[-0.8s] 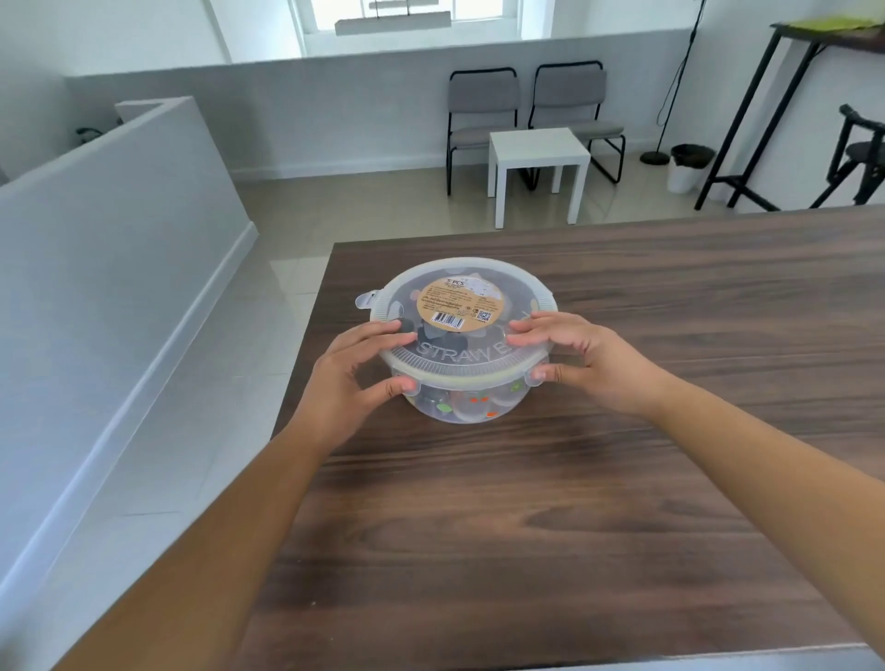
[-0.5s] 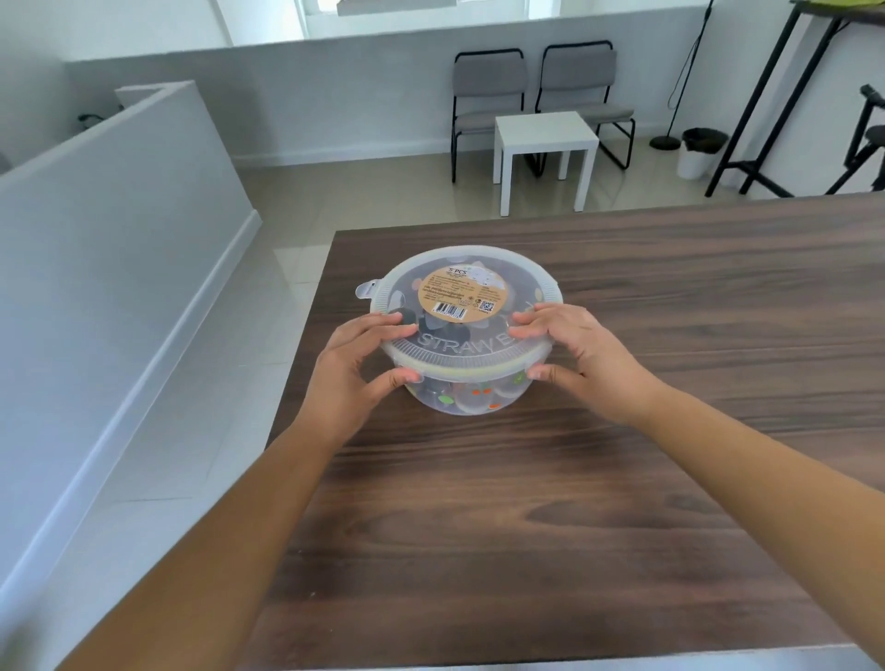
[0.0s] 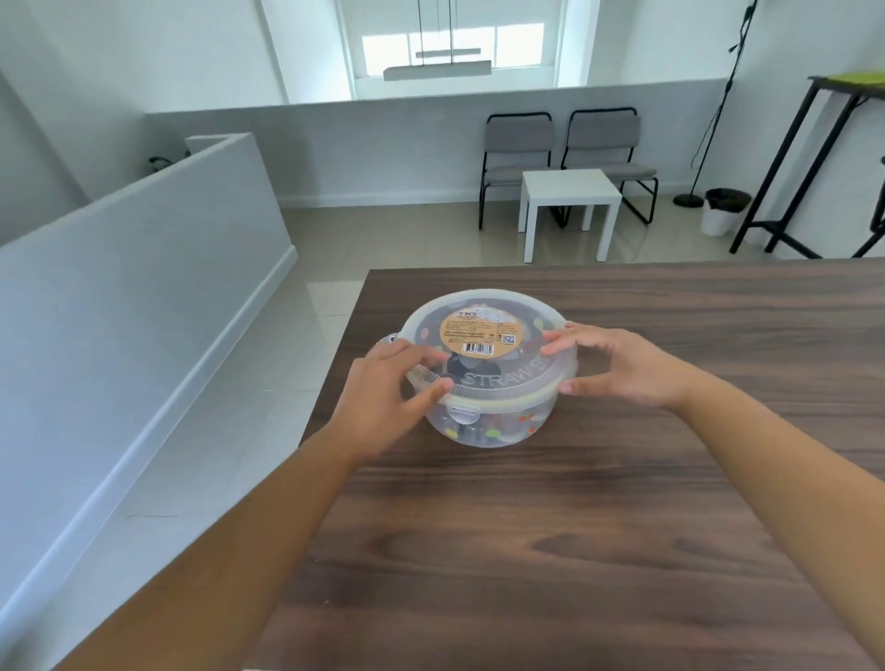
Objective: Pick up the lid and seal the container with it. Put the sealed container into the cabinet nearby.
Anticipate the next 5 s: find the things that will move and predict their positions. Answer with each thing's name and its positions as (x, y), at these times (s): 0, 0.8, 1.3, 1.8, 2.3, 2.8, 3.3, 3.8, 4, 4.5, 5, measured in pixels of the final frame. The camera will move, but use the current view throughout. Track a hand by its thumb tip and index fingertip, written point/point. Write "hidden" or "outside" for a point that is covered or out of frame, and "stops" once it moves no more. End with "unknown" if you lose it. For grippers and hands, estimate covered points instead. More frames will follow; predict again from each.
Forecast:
round clear plastic container with labeled lid: (487, 364) (496, 364) (498, 364) (497, 361) (497, 364) (496, 363) (394, 394) outside hidden hidden hidden
left hand: (447, 378)/(447, 355) (459, 393)/(457, 358) (427, 372)/(433, 338) (421, 365)/(433, 338) (435, 349)/(423, 320) (452, 329)/(446, 303) (325, 380)/(295, 346) unknown
right hand: (558, 396)/(541, 357) (564, 396)/(533, 373) (443, 410)/(451, 372) (455, 413)/(460, 369) (550, 336)/(563, 301) (549, 334)/(558, 303) (435, 347)/(435, 301) outside unknown

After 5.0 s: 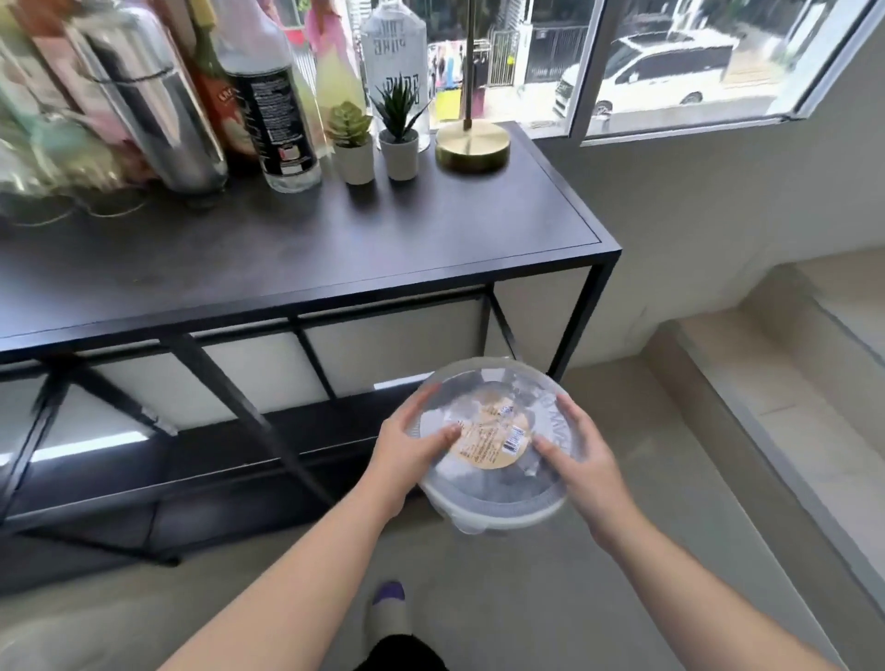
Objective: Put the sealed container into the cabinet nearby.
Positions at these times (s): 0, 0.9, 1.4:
round clear plastic container with labeled lid: (494, 443) (458, 359) (457, 360)
left hand: (463, 429)/(444, 382) (439, 351)/(427, 326) (434, 352)/(423, 328)
right hand: (533, 438)/(554, 394) (478, 355)/(493, 330) (477, 352)/(492, 333)

